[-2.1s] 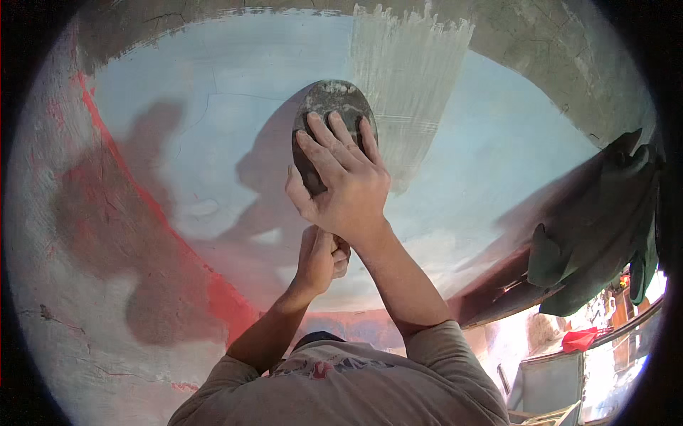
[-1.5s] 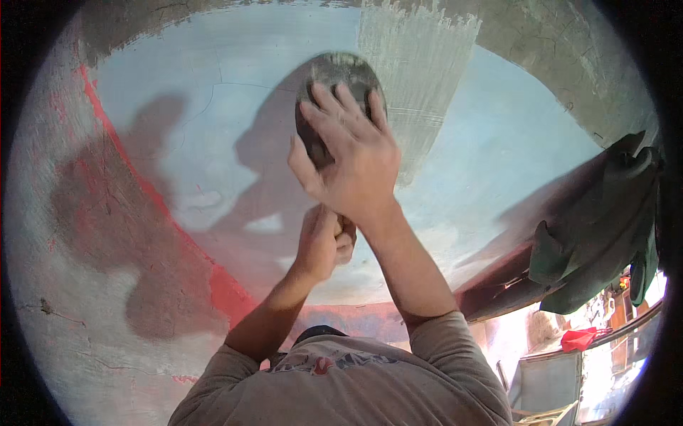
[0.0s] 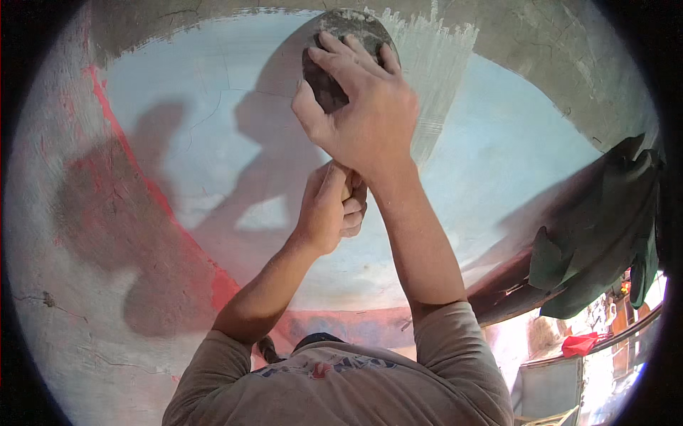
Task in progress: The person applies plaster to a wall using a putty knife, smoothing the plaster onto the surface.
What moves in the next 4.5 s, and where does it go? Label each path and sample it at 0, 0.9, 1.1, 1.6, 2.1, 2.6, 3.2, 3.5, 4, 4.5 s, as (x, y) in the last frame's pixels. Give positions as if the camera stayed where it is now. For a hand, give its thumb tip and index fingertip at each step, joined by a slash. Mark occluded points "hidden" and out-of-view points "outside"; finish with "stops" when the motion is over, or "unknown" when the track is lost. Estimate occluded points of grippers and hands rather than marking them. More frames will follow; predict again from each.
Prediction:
dark oval plastering trowel: (349, 72) (351, 106) (347, 135) (349, 87) (342, 100) (343, 95) (337, 131) (338, 86) (331, 93) (321, 104)
left hand: (336, 159)/(348, 196) (340, 183)/(351, 224) (340, 197)/(346, 233) (335, 164)/(347, 207) (331, 179)/(336, 217) (329, 175)/(330, 217) (328, 197)/(333, 230) (324, 170)/(329, 210) (321, 174)/(328, 211) (311, 178)/(324, 214)
right hand: (308, 93)/(317, 60) (316, 132)/(323, 103) (314, 152)/(319, 124) (308, 107)/(316, 79) (303, 123)/(308, 94) (299, 116)/(307, 87) (296, 141)/(303, 113) (292, 109)/(301, 80) (287, 113)/(295, 78) (283, 122)/(291, 90)

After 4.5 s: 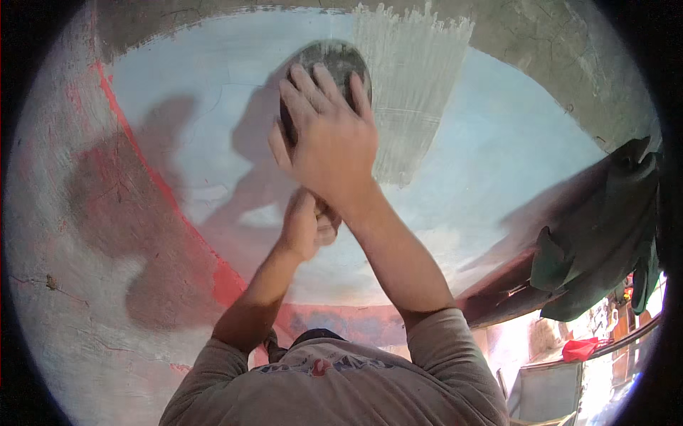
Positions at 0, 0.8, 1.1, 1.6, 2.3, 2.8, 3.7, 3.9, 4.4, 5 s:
dark oval plastering trowel: (324, 102) (346, 79) (347, 109) (341, 81) (339, 107) (339, 118) (345, 91) (343, 135) (342, 135) (349, 108)
left hand: (315, 174)/(326, 210) (337, 169)/(334, 206) (335, 183)/(340, 219) (330, 163)/(337, 202) (325, 177)/(332, 214) (328, 185)/(332, 224) (333, 171)/(340, 206) (332, 197)/(340, 231) (334, 198)/(341, 228) (339, 177)/(348, 214)
right hand: (286, 119)/(295, 88) (301, 100)/(312, 67) (306, 127)/(310, 91) (294, 104)/(308, 63) (293, 129)/(305, 84) (304, 141)/(310, 95) (306, 118)/(318, 74) (306, 157)/(317, 114) (308, 153)/(316, 112) (314, 128)/(322, 86)

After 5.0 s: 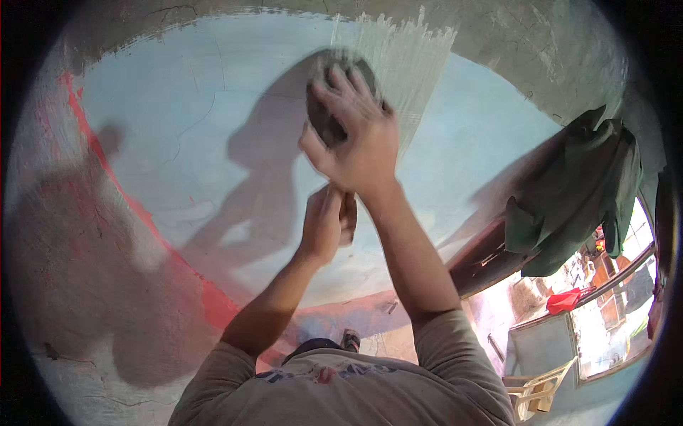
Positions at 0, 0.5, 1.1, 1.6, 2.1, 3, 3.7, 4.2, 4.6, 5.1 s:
dark oval plastering trowel: (341, 106) (347, 97) (344, 73) (343, 76) (339, 88) (332, 79) (327, 114) (330, 107) (328, 126) (334, 112)
left hand: (334, 174)/(345, 207) (335, 168)/(345, 200) (338, 147)/(345, 186) (338, 151)/(347, 188) (330, 162)/(337, 200) (324, 159)/(327, 192) (315, 172)/(322, 204) (318, 167)/(325, 199) (316, 180)/(324, 210) (321, 169)/(328, 200)
right hand: (312, 128)/(318, 87) (311, 121)/(319, 78) (309, 98)/(315, 52) (309, 101)/(317, 55) (303, 115)/(311, 69) (291, 106)/(302, 62) (291, 133)/(300, 90) (294, 125)/(302, 81) (295, 143)/(302, 100) (302, 127)/(309, 84)

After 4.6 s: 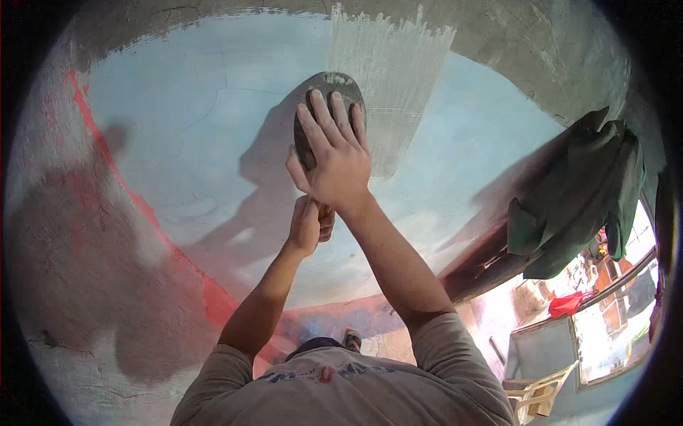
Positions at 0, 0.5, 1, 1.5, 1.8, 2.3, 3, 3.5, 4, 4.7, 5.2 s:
dark oval plastering trowel: (329, 126) (335, 112) (341, 101) (344, 95) (337, 118) (348, 114) (321, 132) (318, 134) (321, 135) (325, 130) (319, 132)
left hand: (318, 179)/(325, 209) (322, 169)/(329, 199) (325, 167)/(331, 199) (325, 158)/(331, 188) (326, 171)/(329, 202) (332, 173)/(336, 201) (310, 193)/(327, 218) (311, 196)/(324, 231) (310, 191)/(321, 225) (319, 193)/(327, 229) (309, 194)/(316, 230)
right hand: (296, 142)/(303, 100) (303, 127)/(310, 84) (303, 123)/(313, 79) (308, 110)/(321, 67) (306, 133)/(314, 90) (315, 127)/(328, 84) (286, 156)/(299, 116) (288, 155)/(298, 116) (290, 151)/(302, 112) (294, 153)/(302, 115) (288, 153)/(294, 120)

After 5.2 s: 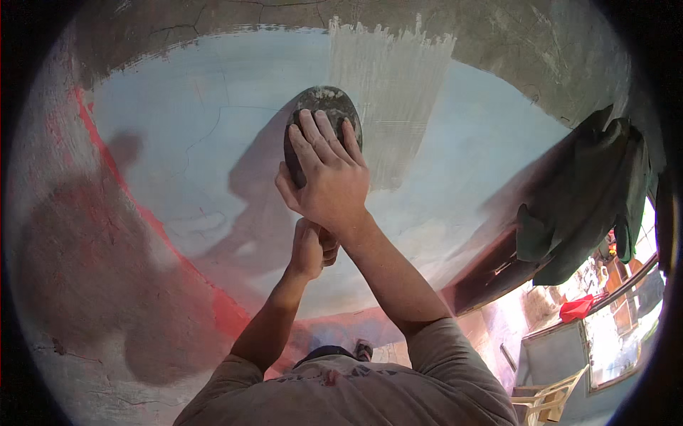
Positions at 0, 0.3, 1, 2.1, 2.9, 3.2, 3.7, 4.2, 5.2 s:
dark oval plastering trowel: (322, 143) (320, 143) (315, 133) (329, 127) (331, 93) (331, 110) (337, 95) (328, 92) (325, 99)
left hand: (315, 205)/(322, 241) (315, 206)/(321, 240) (307, 199)/(317, 234) (322, 192)/(328, 230) (326, 171)/(326, 214) (324, 180)/(326, 221) (327, 170)/(329, 209) (322, 166)/(327, 208) (318, 177)/(317, 216)
right hand: (291, 165)/(297, 132) (288, 166)/(293, 132) (282, 159)/(287, 122) (294, 145)/(305, 110) (292, 118)/(301, 79) (291, 130)/(299, 89) (291, 119)/(303, 80) (286, 116)/(300, 75) (285, 124)/(294, 85)

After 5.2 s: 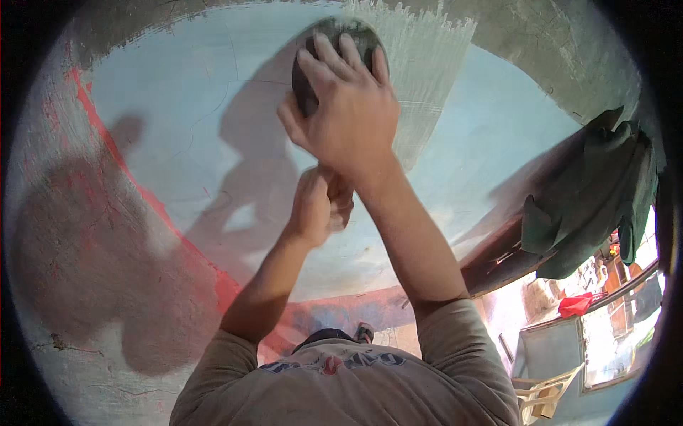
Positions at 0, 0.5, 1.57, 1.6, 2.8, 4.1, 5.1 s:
dark oval plastering trowel: (338, 79) (339, 65) (327, 130) (328, 130) (331, 115) (329, 86) (331, 57)
left hand: (328, 159)/(327, 200) (326, 143)/(329, 187) (316, 193)/(326, 231) (317, 192)/(326, 231) (321, 179)/(328, 217) (318, 164)/(327, 197) (320, 138)/(328, 173)
right hand: (296, 102)/(307, 62) (291, 86)/(308, 50) (290, 153)/(297, 118) (290, 150)/(296, 116) (292, 135)/(297, 101) (284, 107)/(291, 72) (284, 80)/(293, 44)

